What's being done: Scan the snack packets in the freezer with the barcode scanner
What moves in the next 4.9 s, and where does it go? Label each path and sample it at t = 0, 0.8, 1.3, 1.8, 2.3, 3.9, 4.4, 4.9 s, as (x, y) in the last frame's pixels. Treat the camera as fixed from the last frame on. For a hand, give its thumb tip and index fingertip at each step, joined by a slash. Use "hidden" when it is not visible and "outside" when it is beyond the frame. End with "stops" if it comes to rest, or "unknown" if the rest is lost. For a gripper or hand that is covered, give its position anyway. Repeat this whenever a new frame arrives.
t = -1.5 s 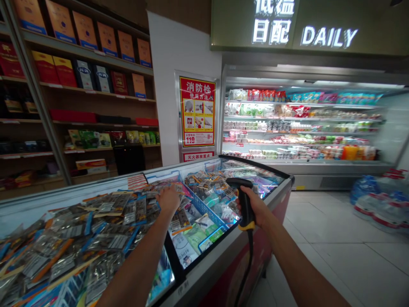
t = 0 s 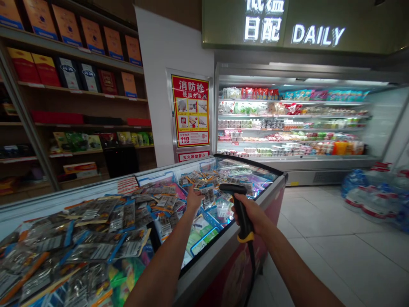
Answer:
black and yellow barcode scanner: (240, 210) (232, 206) (232, 205) (239, 201) (238, 200) (229, 201) (231, 199) (241, 199)
clear snack packet: (208, 197) (188, 196) hidden hidden hidden hidden hidden hidden
clear snack packet: hidden hidden hidden hidden (207, 194) hidden (182, 189) hidden
left hand: (204, 196)/(196, 185) (186, 195)/(180, 184) (171, 194)/(171, 188) (201, 192)/(202, 187) (202, 195)/(200, 193) unknown
right hand: (235, 194)/(233, 201) (226, 191)/(224, 198) (228, 190)/(225, 197) (235, 187)/(231, 193) (234, 187)/(231, 193) (226, 186)/(222, 194) (228, 184)/(224, 192) (237, 185)/(235, 192)

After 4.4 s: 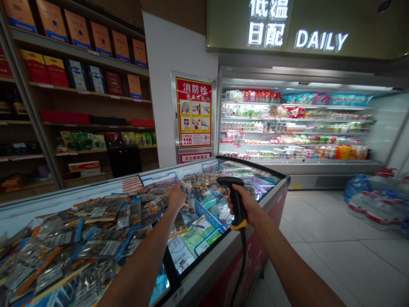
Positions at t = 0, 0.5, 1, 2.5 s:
black and yellow barcode scanner: (235, 200) (245, 201) (258, 202) (245, 204)
left hand: (185, 194)/(183, 181) (195, 201)/(194, 193) unknown
right hand: (232, 186)/(229, 193) (242, 187)/(239, 194) (256, 189)/(252, 195) (241, 189)/(238, 196)

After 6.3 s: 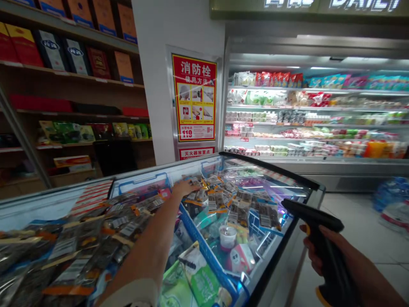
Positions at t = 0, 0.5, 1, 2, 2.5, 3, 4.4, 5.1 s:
black and yellow barcode scanner: (326, 252) (334, 264) outside outside (270, 275) (291, 273) outside outside
clear snack packet: hidden hidden (211, 222) (133, 212) (134, 226) hidden hidden hidden
clear snack packet: hidden hidden hidden hidden hidden hidden (209, 219) (174, 208)
left hand: (199, 186)/(192, 180) (228, 198)/(216, 191) (209, 218)/(207, 219) (129, 213)/(124, 206) (123, 212)/(122, 203) unknown
right hand: (313, 230)/(303, 229) (322, 236)/(310, 238) (296, 262)/(284, 273) (234, 264)/(224, 285) (263, 239)/(255, 253) (282, 239)/(279, 253) (265, 258)/(260, 277) (246, 278)/(238, 301)

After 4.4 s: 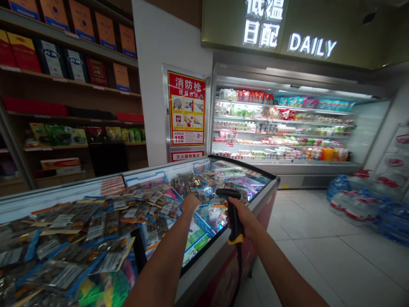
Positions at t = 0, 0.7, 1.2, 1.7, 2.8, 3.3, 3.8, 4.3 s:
black and yellow barcode scanner: (233, 215) (224, 217) (223, 211) (231, 208) (256, 212) (234, 212) (228, 210) (232, 206)
clear snack packet: (202, 197) (179, 190) (161, 184) hidden hidden hidden hidden hidden
clear snack packet: hidden hidden hidden hidden (217, 198) (199, 194) hidden hidden
right hand: (229, 198)/(227, 205) (220, 198)/(217, 207) (219, 194)/(216, 202) (228, 193)/(224, 200) (252, 196)/(248, 203) (230, 194)/(226, 202) (224, 193)/(222, 201) (229, 192)/(226, 200)

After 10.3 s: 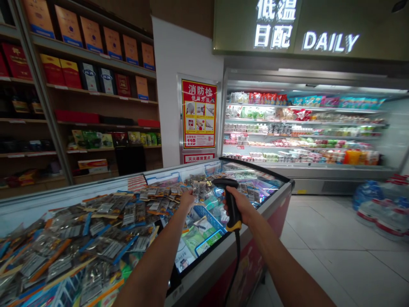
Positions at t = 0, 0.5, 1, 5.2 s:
black and yellow barcode scanner: (230, 203) (233, 201) (259, 198) (234, 204)
clear snack packet: (199, 191) (188, 193) (175, 196) (175, 196)
right hand: (227, 188)/(224, 195) (230, 186)/(227, 193) (256, 186)/(254, 193) (231, 187)/(227, 195)

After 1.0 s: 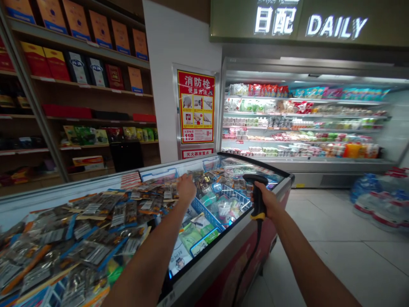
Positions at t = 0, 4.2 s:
black and yellow barcode scanner: (258, 195) (231, 203)
right hand: (255, 183)/(253, 190) (227, 185)/(223, 193)

